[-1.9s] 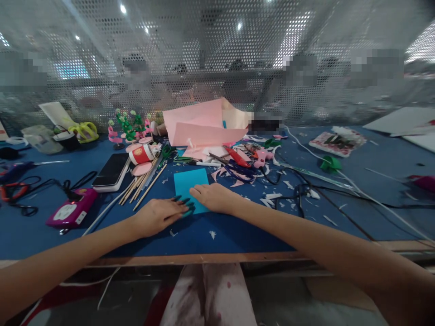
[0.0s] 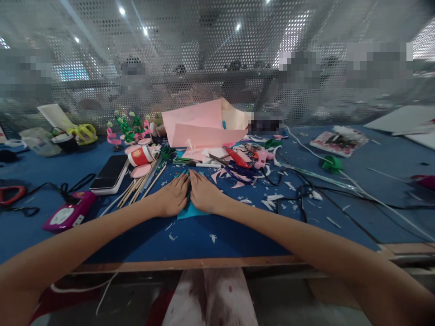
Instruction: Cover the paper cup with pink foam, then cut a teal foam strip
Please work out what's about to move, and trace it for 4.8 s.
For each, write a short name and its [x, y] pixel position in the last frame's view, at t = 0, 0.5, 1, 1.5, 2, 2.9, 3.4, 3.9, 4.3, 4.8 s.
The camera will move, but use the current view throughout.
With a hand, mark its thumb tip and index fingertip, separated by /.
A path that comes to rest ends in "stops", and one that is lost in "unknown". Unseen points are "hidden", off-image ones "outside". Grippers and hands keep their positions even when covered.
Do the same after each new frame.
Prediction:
teal sheet: [191, 199] [191, 199] [189, 195] [192, 194] [197, 193] [215, 203] [211, 199] [216, 194] [213, 174] [216, 163]
left hand: [187, 198]/[190, 181] [187, 199]/[191, 181] [185, 200]/[182, 176] [188, 179]/[184, 160] [191, 172]/[195, 165] [208, 178]/[199, 180] [205, 174]/[194, 178] [203, 171]/[193, 176] [195, 154]/[187, 164] [205, 199]/[211, 179]
right hand: [190, 192]/[189, 173] [190, 192]/[185, 170] [191, 192]/[194, 167] [191, 192]/[197, 167] [194, 179]/[201, 159] [207, 172]/[215, 178] [209, 170]/[221, 176] [215, 161]/[226, 170] [213, 164]/[227, 171] [216, 158]/[220, 159]

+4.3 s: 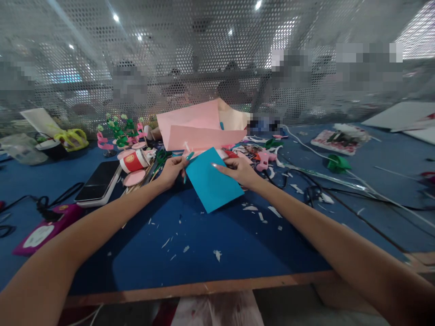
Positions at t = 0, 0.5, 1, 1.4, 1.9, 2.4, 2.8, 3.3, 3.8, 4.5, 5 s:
teal sheet: [213, 179] [217, 167] [222, 167] [207, 152] [210, 186] [213, 192] stops
left hand: [193, 158]/[185, 169] [207, 209]/[212, 185] [200, 185]/[212, 183] [190, 147]/[180, 134] [201, 169]/[200, 162] stops
right hand: [213, 168]/[229, 175] [217, 162]/[220, 163] [231, 152]/[229, 156] [243, 139]/[235, 150] [214, 165]/[218, 164] stops

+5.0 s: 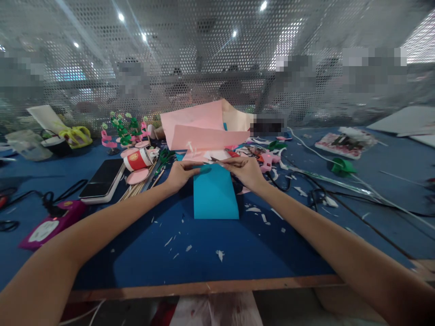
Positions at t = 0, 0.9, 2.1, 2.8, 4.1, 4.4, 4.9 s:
teal sheet: [215, 191] [215, 192] [211, 208] [200, 208] stops
left hand: [204, 170]/[204, 164] [203, 170]/[205, 165] [192, 227]/[204, 218] [186, 242]/[202, 227] [198, 226]/[209, 192] [199, 226]/[205, 190] [195, 228]/[196, 185]
right hand: [221, 165]/[218, 163] [219, 166]/[218, 165] [239, 214]/[230, 224] [223, 233]/[218, 234] [204, 209]/[200, 186] [204, 209]/[203, 182] [202, 207]/[207, 177]

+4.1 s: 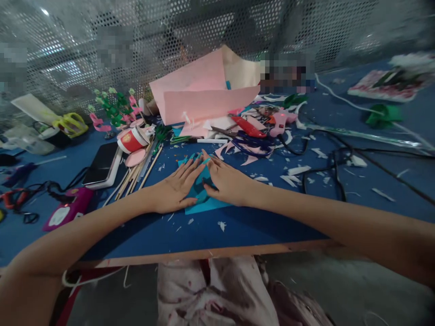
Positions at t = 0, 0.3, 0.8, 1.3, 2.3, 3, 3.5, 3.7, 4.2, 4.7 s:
teal sheet: [203, 187] [201, 188] [201, 186] [203, 184] [203, 184] [203, 187] [196, 167] [199, 169] [196, 144] [196, 155]
left hand: [197, 202]/[206, 167] [199, 203]/[202, 165] [195, 204]/[193, 161] [193, 205]/[191, 164] [190, 183]/[187, 155] [182, 170]/[182, 156] [168, 157]/[162, 142] [175, 161]/[170, 140] [177, 165]/[178, 148] [174, 162]/[171, 140]
right hand: [203, 185]/[198, 162] [203, 185]/[201, 158] [200, 183]/[205, 151] [201, 180]/[209, 150] [203, 178]/[204, 148] [211, 156]/[211, 132] [204, 165]/[205, 151] [205, 162]/[210, 164] [210, 147]/[210, 140] [206, 162]/[212, 158]

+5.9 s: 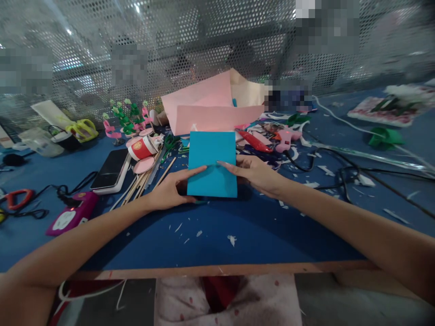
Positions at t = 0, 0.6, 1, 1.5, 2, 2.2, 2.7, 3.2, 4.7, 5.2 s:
teal sheet: [212, 164] [209, 178] [199, 159] [204, 170] [201, 180] [203, 182] [206, 184] [207, 187] stops
left hand: [199, 203]/[206, 166] [198, 196]/[203, 185] [188, 173]/[189, 179] [195, 184]/[199, 162] [195, 180]/[193, 165] [196, 182]/[194, 166] [194, 178]/[195, 169] [195, 181]/[197, 172] [192, 176]/[194, 170] [192, 177]/[194, 169]
right hand: [220, 165]/[213, 164] [216, 179]/[210, 178] [235, 172]/[234, 154] [219, 184]/[216, 182] [215, 187]/[213, 163] [214, 181]/[217, 172] [215, 176]/[218, 173] [212, 179]/[216, 177] [216, 177]/[211, 171] [216, 176]/[211, 168]

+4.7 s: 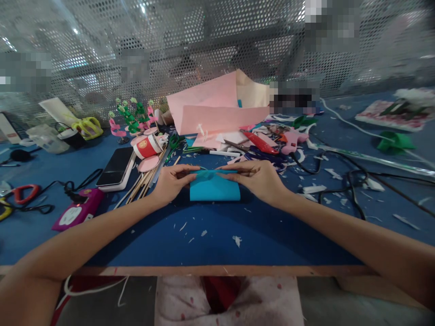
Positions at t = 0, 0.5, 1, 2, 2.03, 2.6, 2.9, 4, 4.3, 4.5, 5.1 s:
left hand: [198, 175]/[200, 170] [198, 176]/[200, 169] [199, 178]/[201, 172] [201, 179]/[205, 171] [201, 179]/[205, 171] [202, 180]/[207, 171] [201, 178]/[206, 172] [201, 181]/[206, 174] [200, 178]/[205, 173] [199, 178]/[204, 171] [200, 178]/[196, 161]
right hand: [222, 177]/[218, 171] [223, 176]/[217, 168] [224, 176]/[218, 171] [226, 174]/[220, 169] [226, 175]/[220, 169] [227, 173]/[222, 169] [227, 172]/[222, 169] [225, 178]/[220, 172] [227, 175]/[220, 170] [228, 175]/[220, 159] [229, 174]/[221, 165]

